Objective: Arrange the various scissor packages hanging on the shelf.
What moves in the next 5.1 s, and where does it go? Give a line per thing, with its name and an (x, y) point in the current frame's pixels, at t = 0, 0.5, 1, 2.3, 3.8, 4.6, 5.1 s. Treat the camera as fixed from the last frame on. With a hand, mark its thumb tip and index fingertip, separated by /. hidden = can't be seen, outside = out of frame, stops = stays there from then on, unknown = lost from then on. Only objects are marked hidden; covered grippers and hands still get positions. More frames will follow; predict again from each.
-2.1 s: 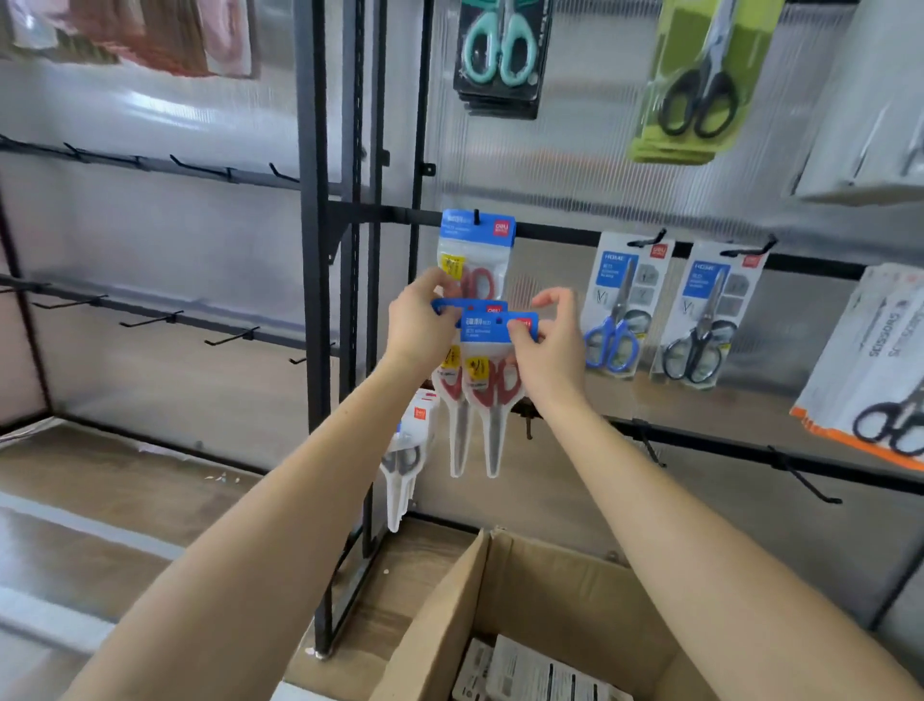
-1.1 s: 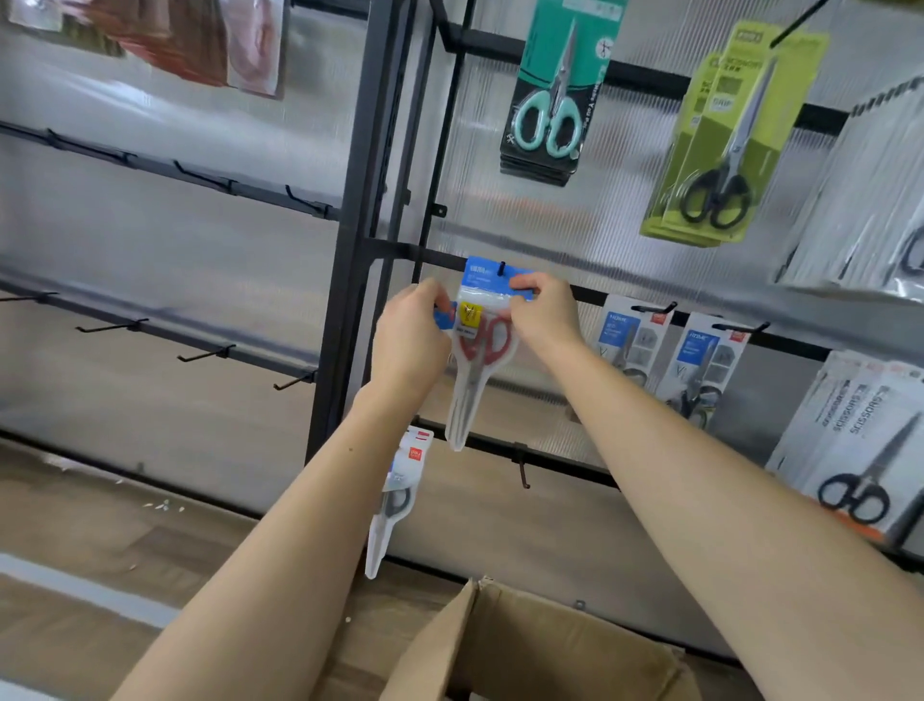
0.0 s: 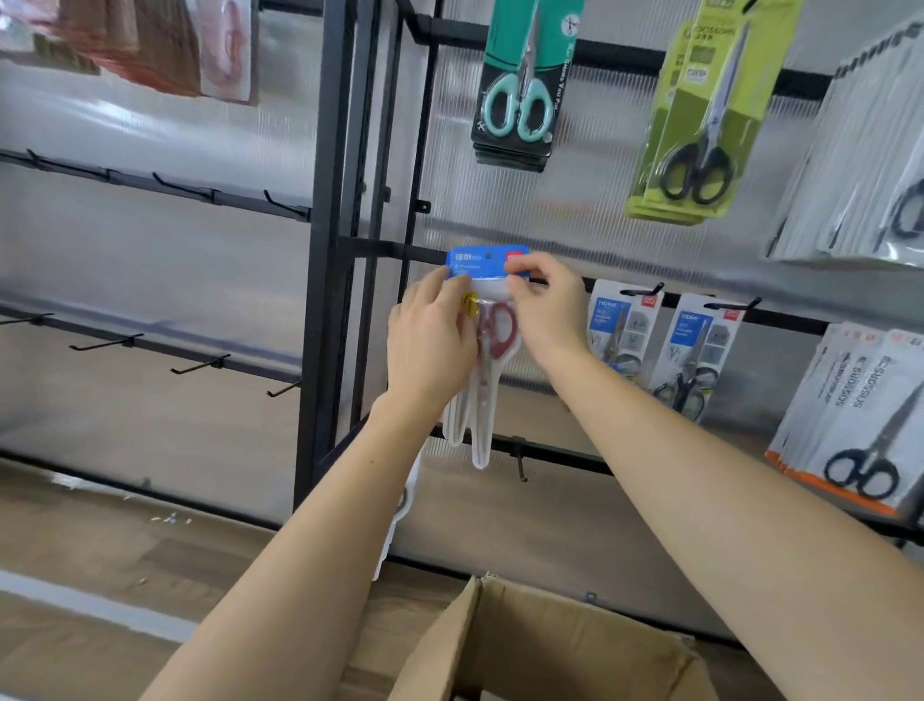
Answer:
red scissors pack with blue header: (488, 330) (479, 328) (436, 378) stops
left hand: (460, 313)/(464, 282) (465, 321)/(460, 319) (517, 434)/(513, 425) outside outside/(498, 682) outside outside
right hand: (516, 281)/(507, 268) (498, 312)/(487, 286) (552, 451)/(534, 434) outside outside (563, 656)/(583, 675) (566, 658)/(583, 676)

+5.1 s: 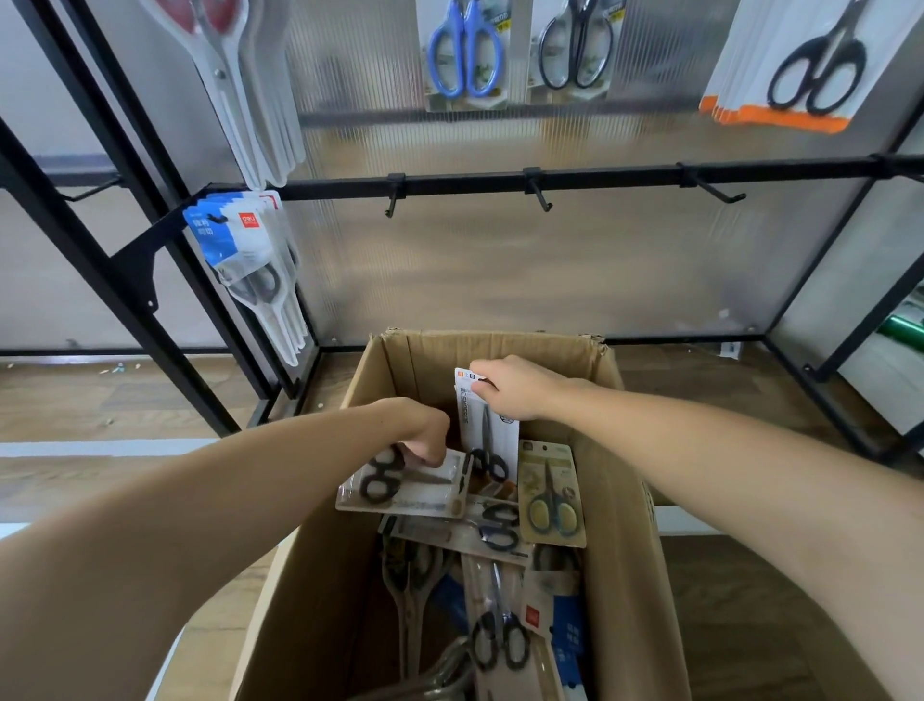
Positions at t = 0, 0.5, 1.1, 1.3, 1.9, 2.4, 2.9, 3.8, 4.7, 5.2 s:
black scissors on white and orange card: (488, 431) (479, 441) (502, 485) (520, 374) hidden hidden outside outside outside outside
black scissors in white blister pack: (406, 483) (411, 504) (440, 535) (413, 430) hidden hidden hidden outside outside outside
left hand: (427, 460)/(424, 459) (445, 458)/(441, 461) (420, 448)/(436, 425) (376, 268)/(405, 315) unknown
right hand: (478, 381)/(492, 392) (467, 379)/(480, 384) (559, 395)/(550, 422) (619, 185)/(601, 217) unknown

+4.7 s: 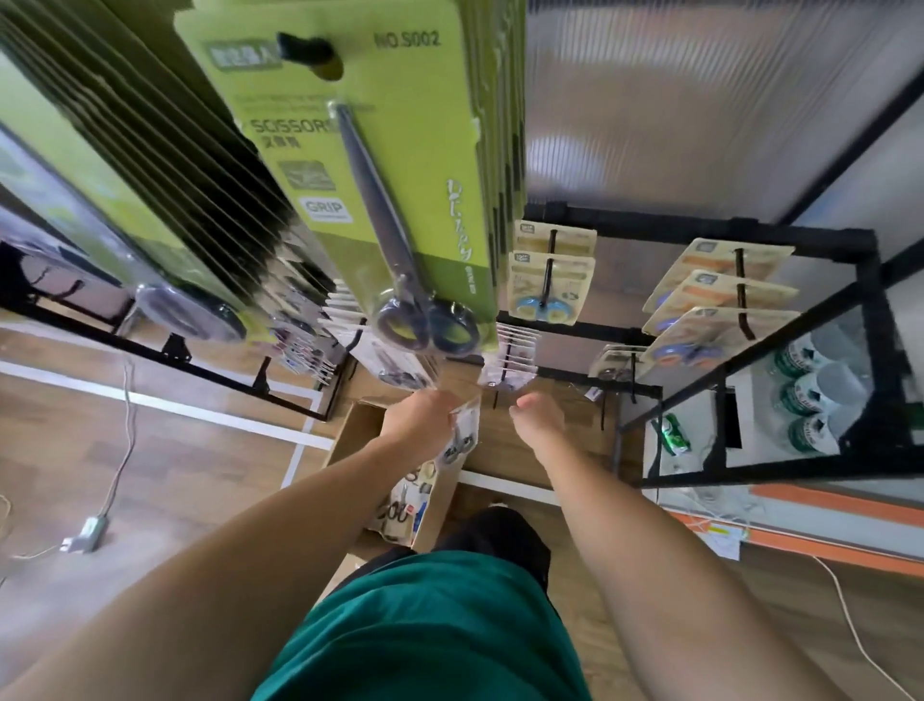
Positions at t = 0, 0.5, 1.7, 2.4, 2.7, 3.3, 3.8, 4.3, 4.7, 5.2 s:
black scissors in white blister pack: (462, 432) (436, 461) (384, 414) (388, 361) stops
long black scissors in cream blister pack: (402, 508) (402, 508) (402, 508) (402, 508) (402, 508) (402, 508) (402, 508) (402, 494) (382, 495) (376, 505)
black scissors on white card with dark label: (404, 459) (404, 459) (404, 459) (404, 459) (404, 459) (404, 459) (404, 459) (407, 462) (396, 468) (359, 483)
left hand: (446, 407)/(453, 413) (401, 423)/(419, 421) (283, 408)/(289, 399) (295, 468)/(308, 445) (289, 485)/(300, 464) (341, 508)/(351, 489) (388, 480)/(389, 472) (395, 466)/(417, 446) (384, 469)/(394, 456) (360, 484)/(369, 479)
right hand: (518, 408)/(519, 408) (428, 429)/(432, 435) (369, 357)/(390, 358) (347, 485)/(378, 457) (331, 521)/(365, 500) (322, 542)/(356, 539) (372, 513)/(391, 514) (392, 507)/(416, 519) (374, 500)/(379, 506) (368, 519)/(381, 519)

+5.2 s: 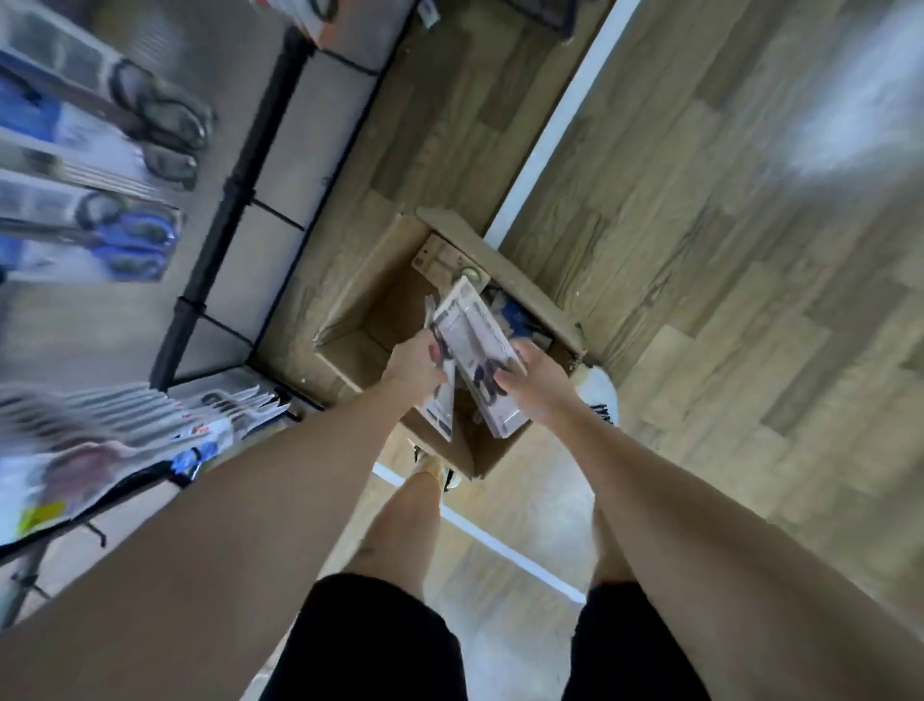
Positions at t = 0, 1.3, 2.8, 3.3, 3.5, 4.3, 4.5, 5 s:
black scissors on white card with dark label: (439, 383) outside hidden hidden hidden hidden hidden hidden
left hand: (439, 376)/(435, 358) outside unknown

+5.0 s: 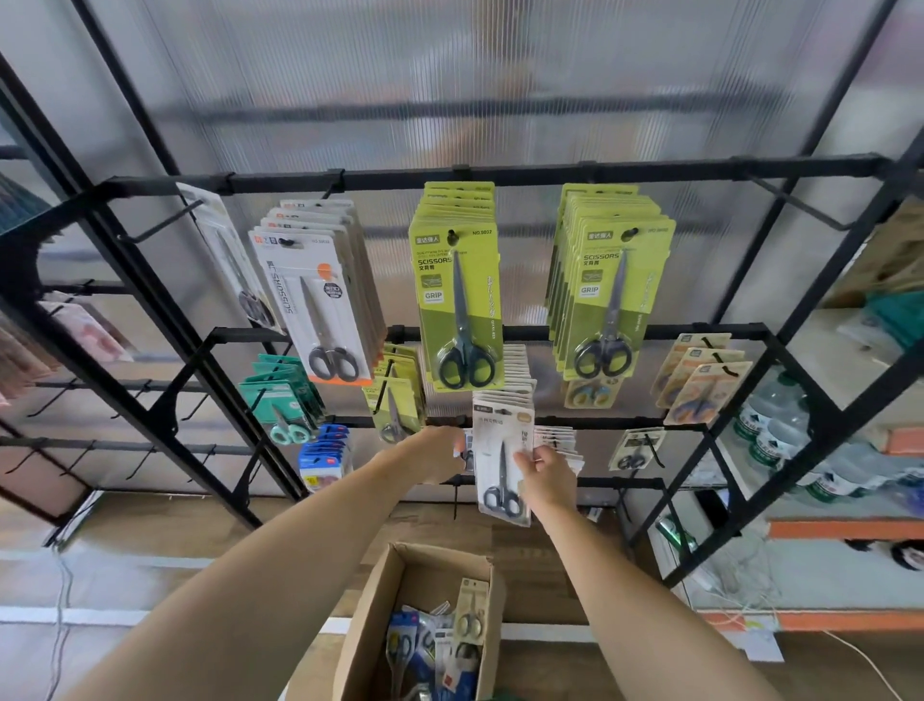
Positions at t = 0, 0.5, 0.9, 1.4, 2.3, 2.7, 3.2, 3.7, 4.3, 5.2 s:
black scissors on white card with dark label: (502, 463) (500, 478) (500, 478) (487, 503) (499, 493) (448, 488) (399, 498) (434, 478) (524, 477) (486, 452)
left hand: (456, 452)/(461, 442) (454, 452)/(455, 447) (480, 444)/(476, 417) (464, 461)/(450, 467) (465, 444)/(446, 447) (388, 448)/(375, 449) (312, 462)/(302, 464) (354, 439)/(342, 448) (467, 441)/(453, 434) (486, 433)/(472, 430)
right hand: (520, 450)/(522, 465) (518, 454)/(520, 469) (515, 465)/(519, 479) (500, 471)/(507, 475) (509, 438)/(508, 447) (443, 440)/(446, 453) (380, 451)/(385, 450) (427, 423)/(426, 442) (531, 409)/(533, 413) (522, 410)/(535, 422)

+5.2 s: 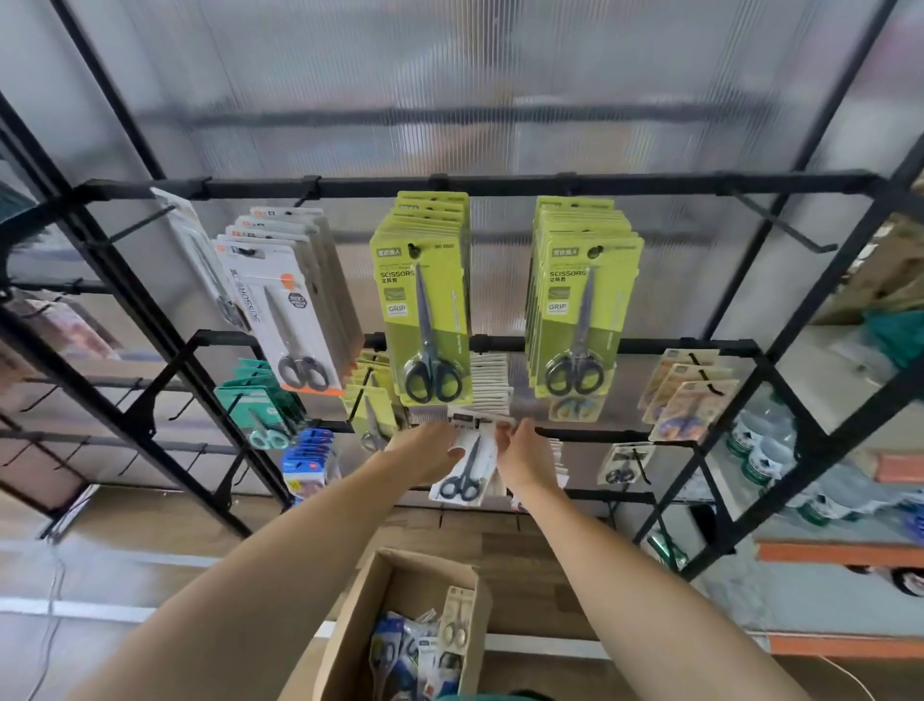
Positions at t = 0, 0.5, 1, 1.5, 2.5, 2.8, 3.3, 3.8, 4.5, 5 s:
small scissors on beige card: (458, 617) (458, 617) (458, 617) (458, 617) (458, 617) (458, 617) (434, 639) (428, 649) (412, 670) (413, 679)
left hand: (459, 447)/(448, 443) (444, 476)/(435, 476) (425, 542)/(426, 523) (399, 653)/(402, 639) (391, 648)/(395, 621) (397, 637)/(400, 635) (382, 660)/(393, 636) (387, 645)/(392, 633) (387, 641)/(388, 633) (392, 629)/(394, 626)
right hand: (499, 424)/(512, 436) (496, 465)/(495, 471) (441, 576)/(451, 573) (397, 696)/(414, 696) outside (424, 669)/(442, 659) (411, 678)/(430, 656) (412, 673)/(435, 660) (400, 686)/(419, 676) outside/(418, 692)

